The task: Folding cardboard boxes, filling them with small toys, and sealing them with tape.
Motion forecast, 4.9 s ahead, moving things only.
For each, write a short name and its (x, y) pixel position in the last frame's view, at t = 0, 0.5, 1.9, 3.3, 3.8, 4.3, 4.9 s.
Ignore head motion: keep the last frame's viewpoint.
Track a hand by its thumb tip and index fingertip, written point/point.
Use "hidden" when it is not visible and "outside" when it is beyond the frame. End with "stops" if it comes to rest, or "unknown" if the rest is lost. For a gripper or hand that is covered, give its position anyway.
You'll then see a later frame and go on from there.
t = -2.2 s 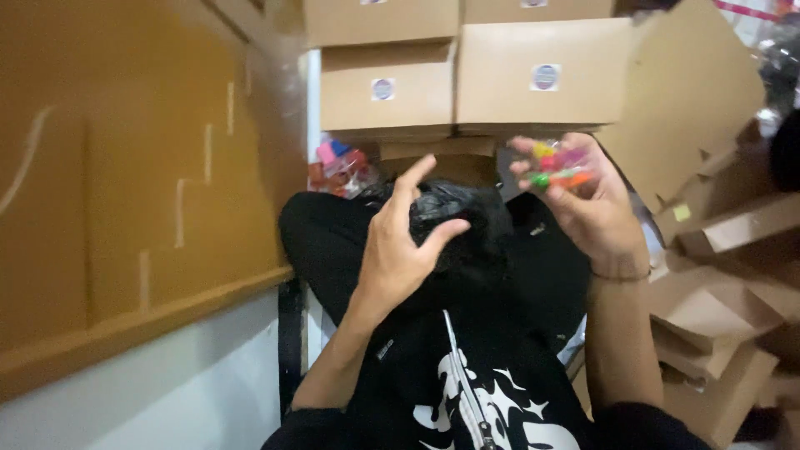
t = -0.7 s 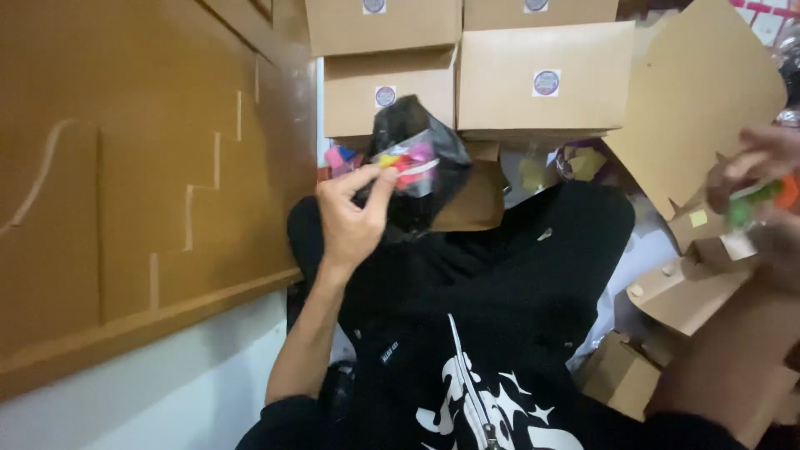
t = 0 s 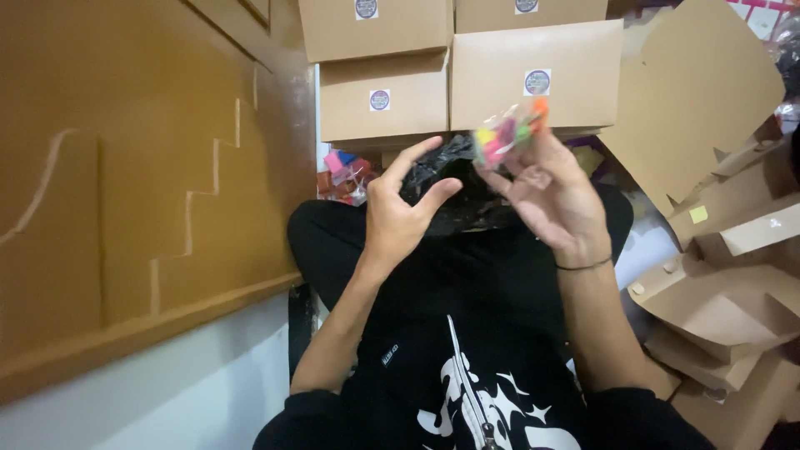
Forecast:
clear packet of colorful toys: (510, 131) (465, 196) hidden hidden hidden hidden hidden
black plastic bag: (452, 181) (472, 176) (446, 199) (444, 196) (442, 193) (433, 198) (393, 210)
brown cardboard box with round sticker: (400, 155) (400, 155) (400, 155) (400, 155) (400, 155) (450, 180) (381, 218)
left hand: (460, 179)/(440, 138) (438, 166)/(465, 150) (448, 226)/(443, 206) (434, 202)/(431, 210) (463, 229)/(467, 236) (451, 246)/(445, 226) (386, 237)/(424, 204)
right hand: (540, 127)/(515, 118) (478, 194)/(472, 184) (457, 213)/(448, 208) (450, 204)/(452, 183) (470, 177)/(498, 147) (513, 188)/(492, 181) (486, 306)/(489, 208)

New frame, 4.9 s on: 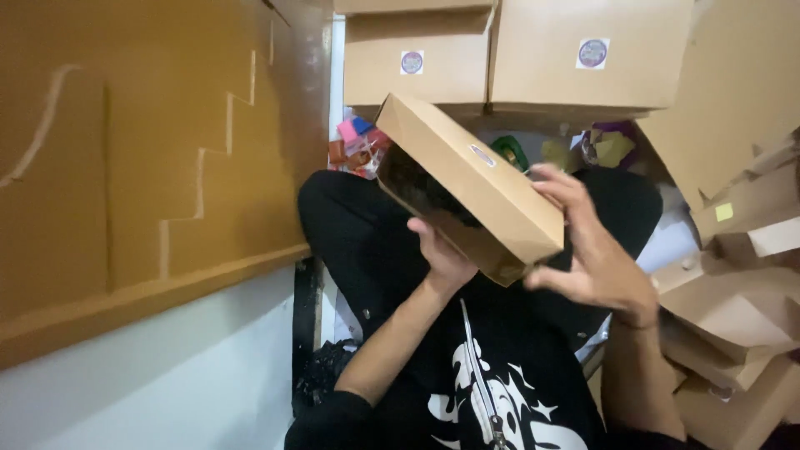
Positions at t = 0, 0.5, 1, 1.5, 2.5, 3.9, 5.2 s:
black plastic bag: (419, 185) (451, 145) hidden hidden (481, 83) hidden (534, 236)
brown cardboard box with round sticker: (469, 188) (498, 141) (485, 130) (486, 128) (527, 95) (542, 230) (536, 253)
left hand: (410, 213)/(453, 180) (422, 156)/(469, 119) (430, 137)/(488, 103) (420, 135)/(482, 93) (468, 185)/(477, 134) (530, 293)/(489, 175) (525, 258)/(481, 196)
right hand: (521, 293)/(532, 189) (579, 227)/(578, 180) (549, 243)/(527, 220) (550, 232)/(534, 199) (628, 231)/(713, 130) (557, 212)/(574, 121) (600, 182)/(587, 157)

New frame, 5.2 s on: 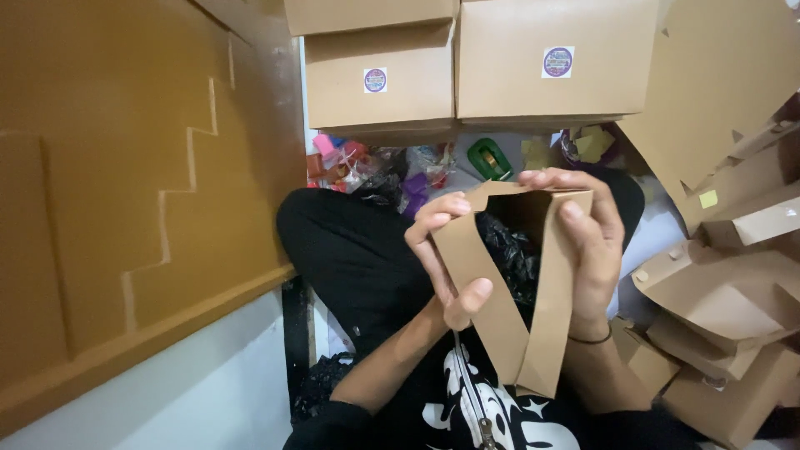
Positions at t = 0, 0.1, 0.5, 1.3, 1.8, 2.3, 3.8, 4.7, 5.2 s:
brown cardboard box with round sticker: (512, 275) (515, 275) (515, 275) (484, 269) (461, 222) (465, 228) (390, 286) (413, 293) (413, 293)
left hand: (497, 289)/(449, 226) (495, 286)/(442, 225) (474, 282)/(418, 212) (455, 233)/(445, 164) (400, 251)/(353, 222) (409, 231)/(407, 215) (351, 299)/(334, 280) (507, 163)/(509, 148) (502, 156)/(507, 159)
right hand: (569, 206)/(555, 178) (578, 204)/(563, 173) (609, 198)/(599, 166) (481, 195)/(460, 149) (536, 227)/(531, 186) (519, 226)/(539, 169) (496, 166)/(506, 174) (508, 169)/(507, 166) (509, 174)/(500, 167)

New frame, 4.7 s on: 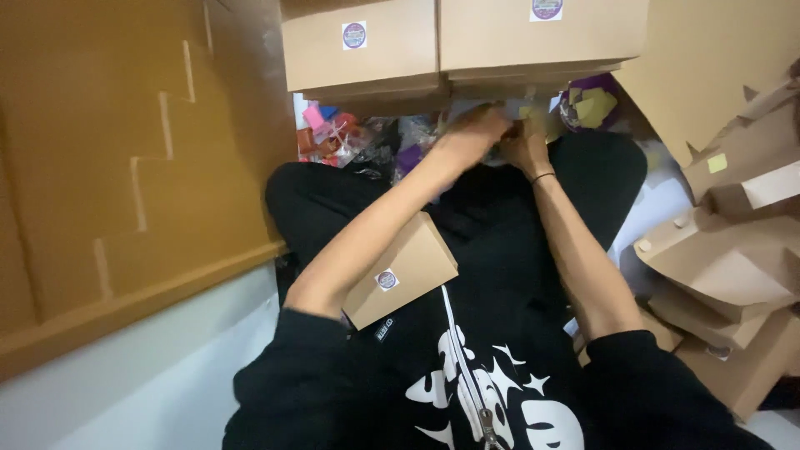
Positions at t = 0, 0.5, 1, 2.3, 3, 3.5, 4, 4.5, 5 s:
brown cardboard box with round sticker: (402, 271) (402, 271) (402, 271) (396, 274) (474, 153) (431, 63) (465, 47) (477, 54) (473, 68)
strip of clear tape: hidden hidden (510, 142) (467, 218) hidden hidden (488, 154) hidden hidden
left hand: (503, 132)/(505, 116) (495, 121)/(501, 125) (504, 115)/(502, 129) (386, 278)/(370, 233) (315, 258)/(241, 156) (362, 162)/(308, 124) (381, 137)/(359, 90) (399, 145)/(350, 99) (426, 170)/(338, 127)
right hand: (505, 139)/(504, 136) (506, 144)/(496, 137) (513, 145)/(508, 142) (473, 233)/(465, 226) (532, 179)/(584, 115) (752, 83)/(786, 48) (496, 156)/(554, 152) (493, 139)/(564, 144) (497, 133)/(570, 104)

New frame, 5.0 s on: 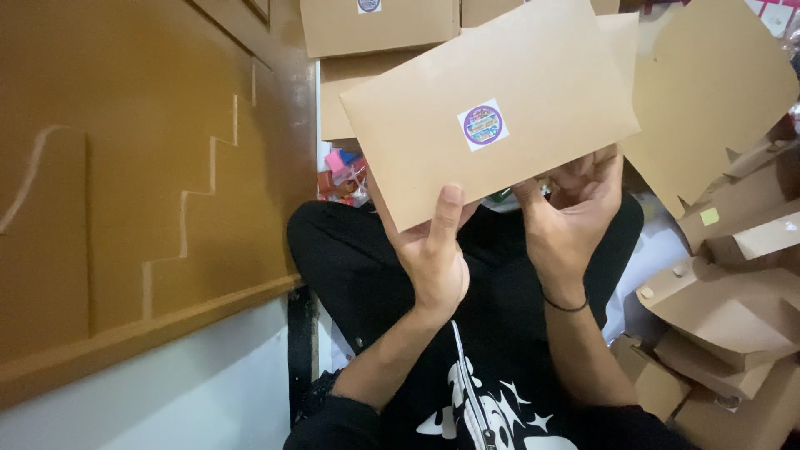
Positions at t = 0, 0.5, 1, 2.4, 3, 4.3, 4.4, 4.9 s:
brown cardboard box with round sticker: (488, 115) (461, 181) (476, 221) (380, 97) (374, 89) stops
flat unfolded cardboard box blank: (708, 98) (708, 98) (708, 98) (708, 98) (708, 98) (704, 125) (697, 126) (695, 132)
left hand: (452, 189)/(377, 156) (430, 232)/(388, 201) (414, 232)/(361, 141) (293, 108)/(326, 123) (295, 111)/(317, 105) (338, 222)/(330, 207) (340, 223)/(331, 207) (382, 225)/(387, 213)
right hand: (509, 164)/(568, 142) (481, 208)/(536, 171) (578, 225)/(601, 166) (425, 127)/(445, 118) (439, 120)/(458, 116) (724, 213)/(730, 212) (737, 208)/(736, 207) (736, 205)/(764, 204)

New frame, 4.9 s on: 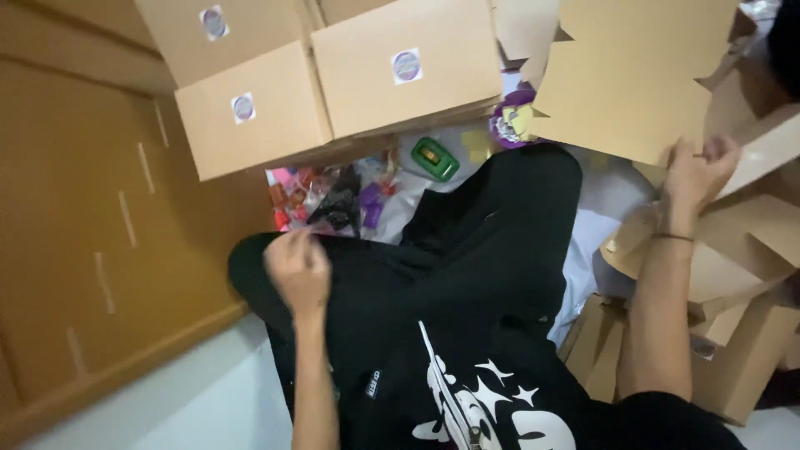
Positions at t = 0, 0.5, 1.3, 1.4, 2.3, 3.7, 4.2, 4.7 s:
small yellow tape roll: (431, 156) (431, 156) hidden hidden (411, 224) (397, 278) (399, 270) (391, 280)
left hand: (308, 242)/(310, 230) (414, 150)/(420, 129) (415, 168)/(421, 156) (416, 172)/(422, 159) (391, 249)/(395, 210) (339, 310)/(355, 307) (348, 298)/(346, 297) (352, 288)/(349, 276)
right hand: (688, 142)/(720, 135) (449, 173)/(445, 161) (417, 162)/(428, 159) (420, 165)/(428, 163) (401, 218)/(398, 204) (384, 281)/(375, 265) (390, 270)/(388, 252) (374, 303)/(380, 242)

